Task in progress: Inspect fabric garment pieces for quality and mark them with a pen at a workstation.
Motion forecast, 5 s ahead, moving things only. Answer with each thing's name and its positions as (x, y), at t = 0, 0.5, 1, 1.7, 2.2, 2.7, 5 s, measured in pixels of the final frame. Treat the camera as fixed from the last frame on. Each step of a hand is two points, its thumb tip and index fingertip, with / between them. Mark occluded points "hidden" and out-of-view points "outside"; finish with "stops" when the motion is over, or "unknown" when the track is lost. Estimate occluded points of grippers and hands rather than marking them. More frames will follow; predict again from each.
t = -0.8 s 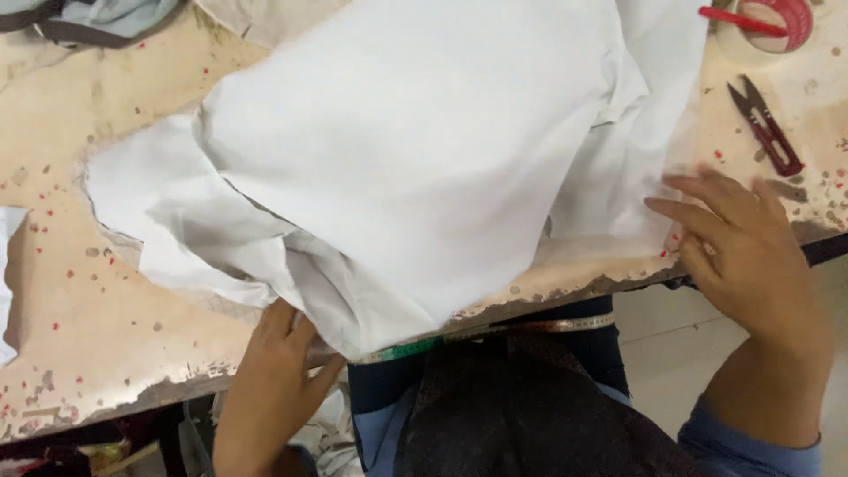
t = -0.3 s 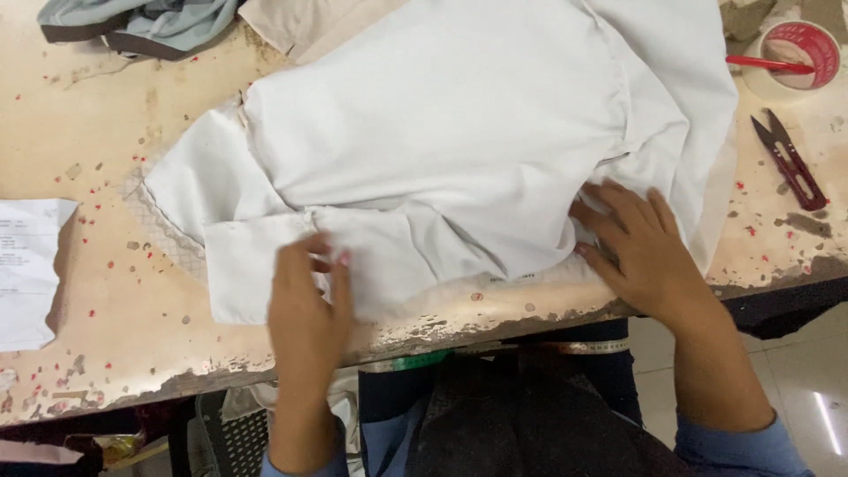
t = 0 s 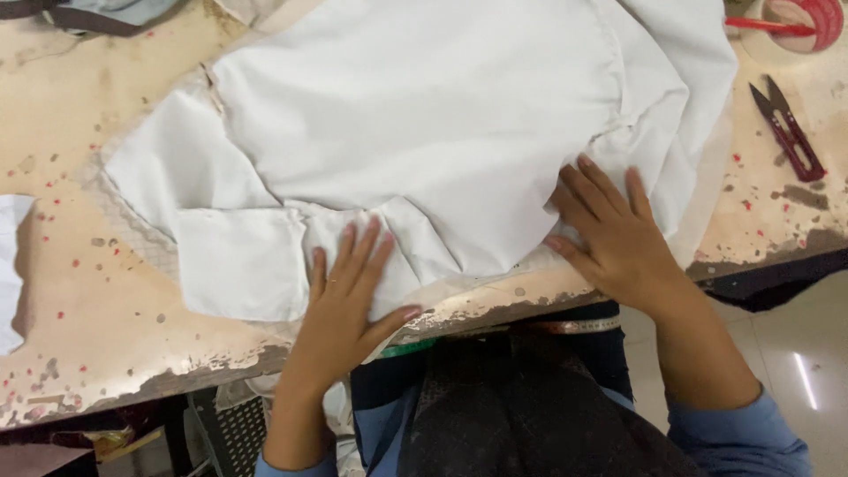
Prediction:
beige garment with white lining: (424, 152) (421, 185) (423, 165) (416, 166) (423, 162) (383, 249) (399, 106)
left hand: (417, 309)/(391, 230) (339, 359)/(348, 340) (275, 258)/(287, 269) (267, 256)/(283, 268) (354, 279)/(311, 233) (160, 415)/(164, 389) outside
right hand: (552, 238)/(556, 177) (665, 295)/(644, 275) (673, 175)/(662, 195) (685, 161)/(694, 217) (585, 265)/(575, 271) (740, 288)/(704, 258) outside

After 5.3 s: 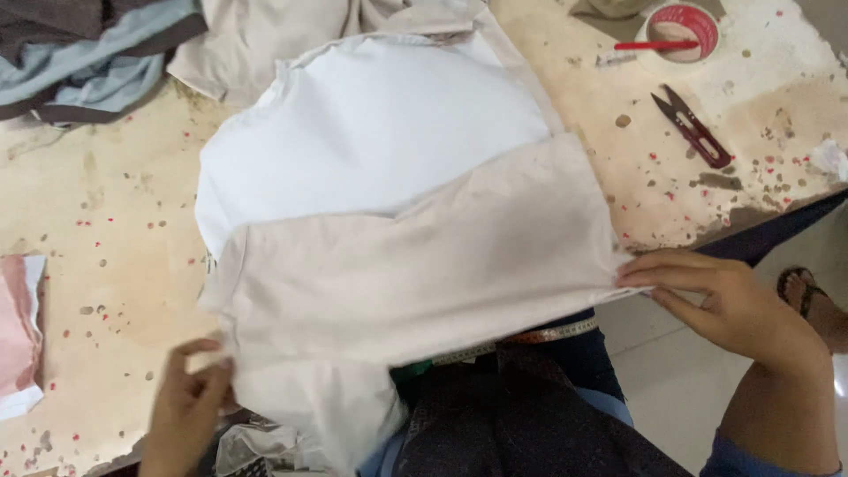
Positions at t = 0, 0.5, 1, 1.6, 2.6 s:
beige garment with white lining: (404, 232) (411, 229) (412, 232) (417, 238) (445, 225)
tape roll with red core: (677, 37) (677, 37) (677, 37) (677, 37) outside
left hand: (224, 365)/(218, 349) (306, 303)/(281, 259) (201, 213)/(197, 204) (273, 217)/(276, 193) (304, 193)/(285, 174)
right hand: (652, 293)/(620, 283) (547, 213)/(541, 165) (549, 216)/(552, 158) (485, 55)/(494, 27) outside

